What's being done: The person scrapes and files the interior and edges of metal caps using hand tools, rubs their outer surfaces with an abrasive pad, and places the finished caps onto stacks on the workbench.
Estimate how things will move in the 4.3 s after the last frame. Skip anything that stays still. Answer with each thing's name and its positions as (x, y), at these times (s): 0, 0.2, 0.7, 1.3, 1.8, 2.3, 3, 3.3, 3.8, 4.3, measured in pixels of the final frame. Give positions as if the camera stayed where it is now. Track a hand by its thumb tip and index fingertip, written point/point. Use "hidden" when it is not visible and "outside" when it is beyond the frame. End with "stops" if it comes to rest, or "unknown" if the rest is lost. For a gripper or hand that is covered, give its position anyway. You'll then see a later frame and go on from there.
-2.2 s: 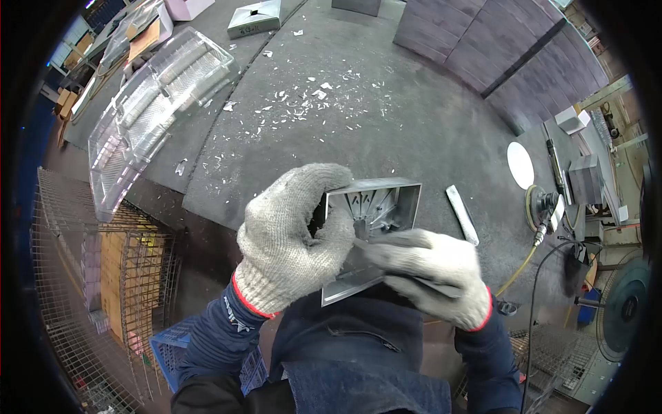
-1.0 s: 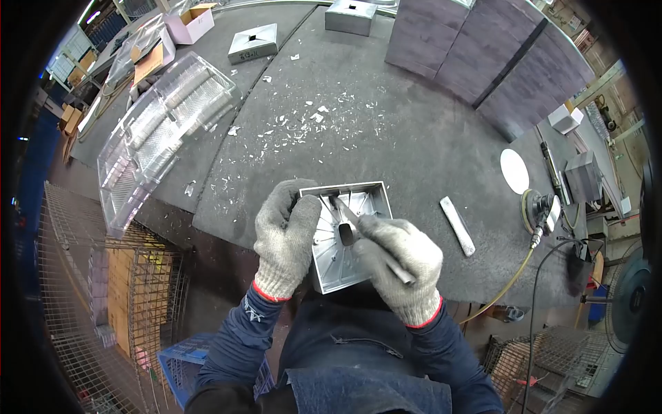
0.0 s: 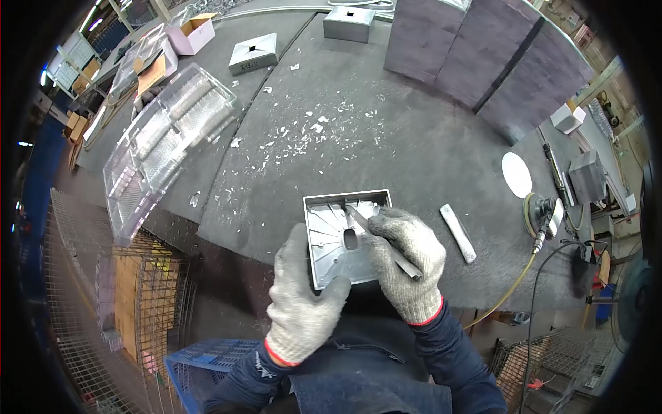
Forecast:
square metal cap: (348, 239) (344, 234) (323, 237) (331, 241) (331, 241) (334, 233) (322, 248) (323, 247) (322, 245) (312, 241)
flat metal file: (385, 243) (400, 257) (401, 251) (391, 239) (382, 236) (389, 236) (376, 235) (377, 235) (356, 231) (362, 236)
left hand: (326, 277)/(298, 228) (308, 247)/(297, 208) (292, 234)/(271, 191) (302, 237)/(287, 199) (305, 235)/(290, 198) (300, 233)/(290, 204) (280, 218)/(293, 210) (282, 216)/(297, 209) (284, 215)/(297, 207) (297, 248)/(280, 213)
right hand: (370, 239)/(377, 225) (376, 251)/(382, 237) (384, 242)/(385, 230) (382, 230)/(377, 223) (379, 232)/(374, 223) (378, 227)/(379, 220) (351, 224)/(352, 217) (357, 220)/(354, 216) (348, 231)/(346, 218) (348, 227)/(347, 216)

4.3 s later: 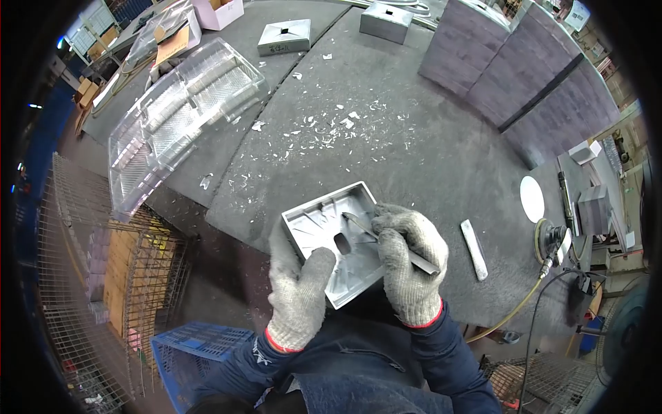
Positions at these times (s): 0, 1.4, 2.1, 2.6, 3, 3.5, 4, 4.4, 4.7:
square metal cap: (337, 243) (336, 250) (329, 262) (331, 261) (338, 252) (355, 210) (353, 226) (357, 226) (363, 230)
flat metal file: (391, 244) (390, 250) (374, 253) (368, 240) (407, 263) (411, 267) (420, 266) (426, 294) (434, 289)
left hand: (321, 250)/(304, 209) (304, 220)/(309, 195) (311, 213)/(328, 210) (309, 219)/(321, 209) (318, 238)/(320, 203) (293, 189)/(327, 205) (333, 244)/(325, 248) (339, 248)/(329, 251) (339, 268)/(335, 259)
right hand: (377, 234)/(379, 222) (376, 246)/(377, 229) (362, 245)/(359, 232) (361, 235)/(361, 224) (394, 251)/(391, 235) (407, 261)/(408, 250) (418, 265)/(420, 255) (420, 283)/(419, 277) (440, 274)/(424, 276)

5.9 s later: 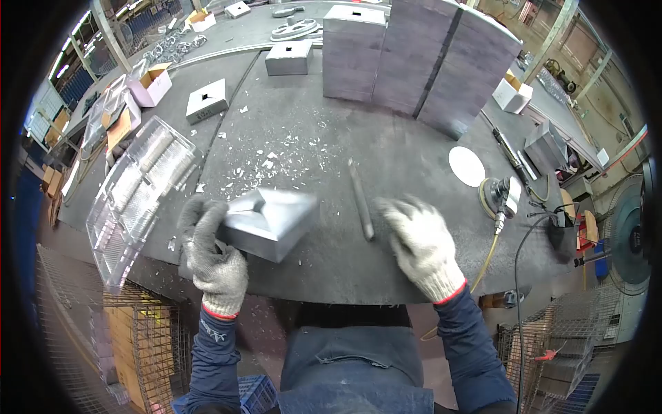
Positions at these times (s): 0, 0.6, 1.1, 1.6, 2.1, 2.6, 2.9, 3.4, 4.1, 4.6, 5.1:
square metal cap: (267, 221) (274, 239) (269, 240) (274, 253) (287, 260) (278, 254) (278, 253) (281, 251) (282, 255) (280, 254) (265, 236)
white abrasive strip: hidden (347, 249) (300, 256) (303, 260) (291, 213) (294, 227) (296, 235) (299, 247) (305, 247) (309, 247) (298, 252)
left hand: (226, 226)/(210, 200) (248, 227)/(233, 203) (275, 280)/(242, 257) (282, 292)/(246, 274) (280, 220)/(285, 204) (254, 226)/(250, 209) (261, 226)/(261, 210) (262, 220)/(261, 208) (256, 224)/(258, 214) (255, 227)/(256, 214) (248, 250)/(223, 223)
right hand: (397, 234)/(388, 202) (349, 257)/(342, 237) (306, 276)/(295, 244) (310, 293)/(296, 265) (310, 234)/(297, 204) (318, 269)/(302, 245) (312, 266)/(293, 241) (318, 281)/(300, 257) (314, 237)/(293, 214) (325, 271)/(290, 248) (302, 266)/(291, 243)

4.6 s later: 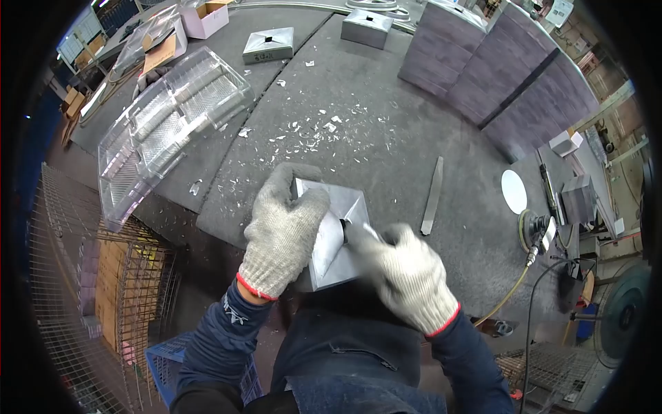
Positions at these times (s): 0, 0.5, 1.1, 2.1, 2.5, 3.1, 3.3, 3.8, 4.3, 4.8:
square metal cap: (335, 232) (323, 210) (304, 232) (364, 213) (365, 215) (364, 221) (363, 223) (362, 225) (362, 226) (375, 212)
white abrasive strip: (369, 232) (360, 235) (378, 227) (409, 220) (419, 202) (362, 276) (404, 237) (407, 245) (412, 244) (417, 244)
left hand: (317, 194)/(316, 179) (304, 220)/(281, 181) (296, 275)/(298, 223) (347, 275)/(358, 219) (340, 252)/(366, 216) (331, 254)/(367, 220) (324, 248)/(364, 221) (329, 277)/(356, 227) (324, 250)/(358, 223) (348, 261)/(378, 216)
right hand: (377, 261)/(352, 228) (361, 252)/(357, 224) (389, 242)/(387, 208) (410, 243)/(415, 214) (427, 223)/(426, 198) (373, 289)/(364, 271) (409, 255)/(410, 235) (411, 267)/(415, 243) (391, 277)/(382, 261) (421, 265)/(425, 242)

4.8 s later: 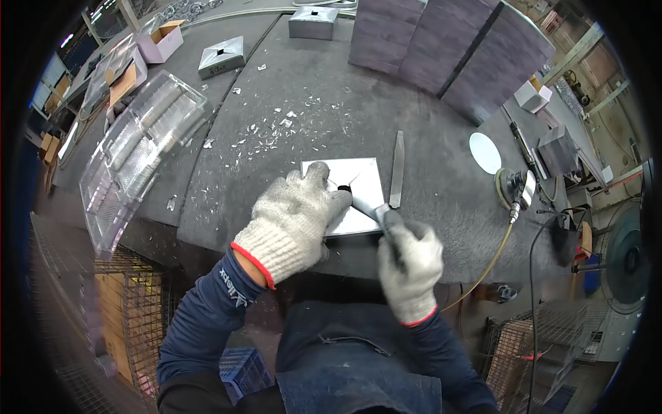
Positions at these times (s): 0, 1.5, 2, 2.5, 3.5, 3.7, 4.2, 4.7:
square metal cap: (343, 196) outside outside outside hidden hidden hidden hidden
flat metal file: (397, 170) (397, 170) (397, 170) (397, 170) (397, 170) (400, 155) (392, 223) (384, 265)
white abrasive strip: (385, 217) (441, 222) (445, 223) (443, 220) (442, 197) stops
square metal cap: (313, 18) (313, 18) (313, 18) (308, 26) (343, 218) (345, 218) (338, 224) (322, 191)
left hand: (320, 245)/(340, 197) outside outside (319, 29)/(298, 23) (333, 251)/(303, 197) (332, 241)/(306, 165) (329, 275)/(306, 184) (309, 191)/(290, 153)
right hand: (393, 238)/(390, 213) (447, 224)/(455, 198) (448, 226)/(456, 198) (448, 220)/(450, 187) (383, 173)/(394, 156) (396, 175)/(400, 147) (401, 238)/(396, 211) (383, 286)/(376, 256)

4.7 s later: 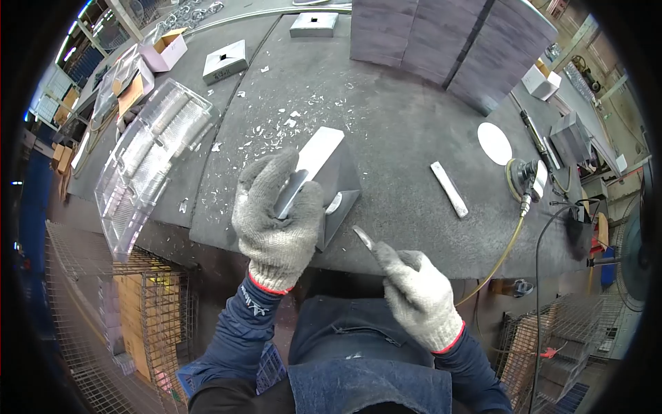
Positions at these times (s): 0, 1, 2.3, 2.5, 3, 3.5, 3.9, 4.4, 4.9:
flat metal file: (388, 261) (331, 207) (357, 204) (333, 186) (332, 247) (344, 250) (353, 252) (348, 275) (333, 231)
square metal cap: (322, 189) (305, 190) (295, 208) (289, 203) (297, 212) (313, 209) (341, 219) (300, 185) (295, 210)
left hand: (308, 190)/(287, 154) (286, 192)/(275, 165) (299, 158)/(309, 141) (266, 158)/(277, 129) (268, 196)/(263, 174) (299, 223)/(291, 180) (321, 229)/(318, 187) (291, 185)/(283, 152) (296, 171)/(307, 152)
right hand: (386, 282)/(378, 253) (353, 238)/(327, 199) (359, 235)/(364, 188) (334, 204)/(335, 166) (349, 271)/(341, 231) (337, 241)/(338, 225) (355, 267)/(362, 254) (361, 301)/(365, 282) (360, 263)/(341, 228)

